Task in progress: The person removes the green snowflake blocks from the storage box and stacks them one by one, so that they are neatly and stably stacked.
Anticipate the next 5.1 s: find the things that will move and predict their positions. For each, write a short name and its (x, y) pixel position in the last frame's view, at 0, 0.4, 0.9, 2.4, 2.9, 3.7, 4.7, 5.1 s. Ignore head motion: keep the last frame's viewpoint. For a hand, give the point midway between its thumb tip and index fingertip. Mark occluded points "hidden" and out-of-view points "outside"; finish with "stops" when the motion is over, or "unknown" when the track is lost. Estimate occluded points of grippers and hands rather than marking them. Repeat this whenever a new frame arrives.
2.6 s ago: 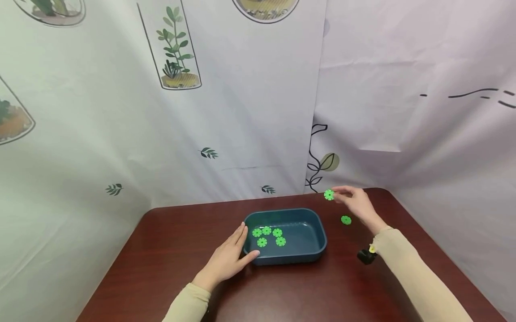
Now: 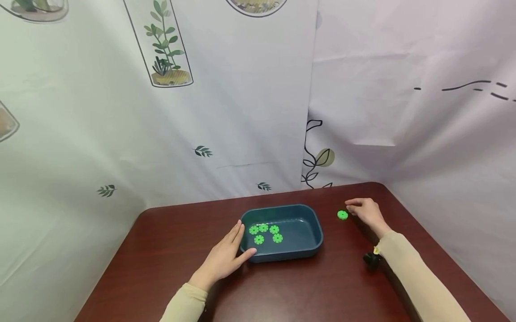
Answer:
green snowflake block: (274, 230) (274, 230) (274, 230) (274, 230) (273, 231) (281, 232) (312, 194) (329, 199)
right hand: (346, 207) (329, 197) (296, 192) (263, 233) (265, 236) (275, 235) (310, 193) (328, 197)

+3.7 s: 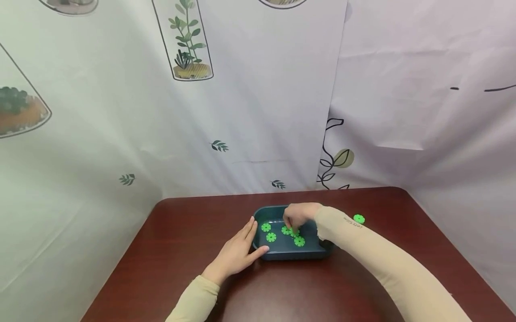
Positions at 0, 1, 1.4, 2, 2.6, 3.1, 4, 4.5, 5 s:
green snowflake block: (295, 233) (330, 196) (348, 202) (361, 208) (359, 216) stops
right hand: (289, 235) (327, 194) (346, 200) (361, 207) (361, 215) (361, 216) (359, 218) (357, 218) (354, 220)

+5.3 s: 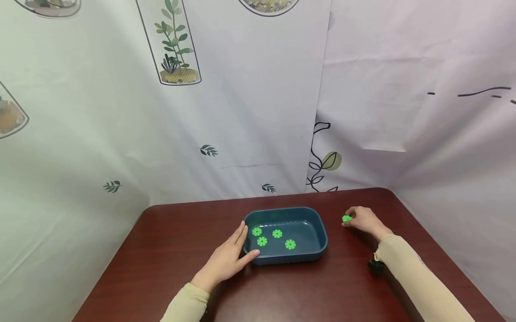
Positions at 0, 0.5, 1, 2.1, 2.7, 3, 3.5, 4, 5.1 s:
green snowflake block: (290, 244) (290, 244) (290, 244) (290, 244) (290, 244) (290, 244) (290, 246) (290, 245) (305, 210)
right hand: (344, 223) (343, 222) (346, 206) (291, 214) (287, 243) (288, 248) (289, 250) (290, 247) (304, 208)

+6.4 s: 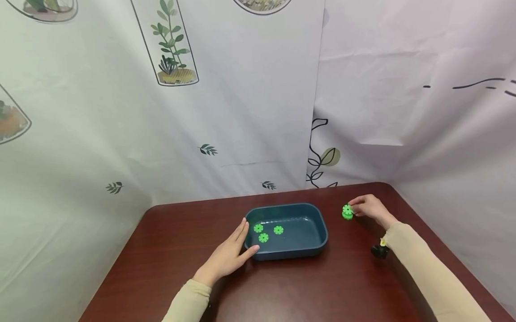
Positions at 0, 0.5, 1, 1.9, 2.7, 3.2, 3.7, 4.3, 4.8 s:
right hand: (349, 208) (350, 211) (350, 211) (339, 201) (293, 201) (276, 219) (272, 232) (274, 238) (275, 239)

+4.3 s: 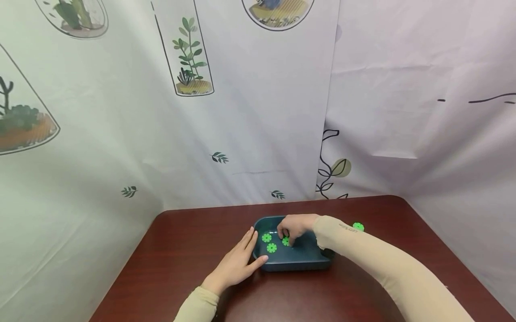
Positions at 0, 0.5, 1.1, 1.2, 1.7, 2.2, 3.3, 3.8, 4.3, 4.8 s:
green snowflake block: (287, 241) (287, 243) (288, 239) (288, 239) (285, 232) (292, 212) (343, 189) (357, 195) (359, 212) (358, 220)
right hand: (283, 246) (284, 248) (284, 243) (284, 243) (281, 232) (288, 211) (341, 187) (356, 193) (359, 210) (358, 219)

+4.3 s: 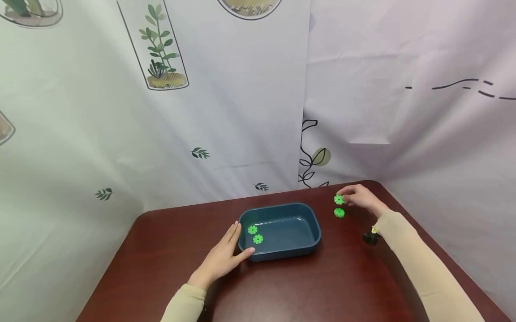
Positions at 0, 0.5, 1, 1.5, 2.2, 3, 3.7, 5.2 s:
green snowflake block: (339, 199) (338, 208) (339, 209) stops
right hand: (339, 198) (338, 206) (338, 208) (339, 209) (336, 210) (335, 218) (325, 202) (255, 235)

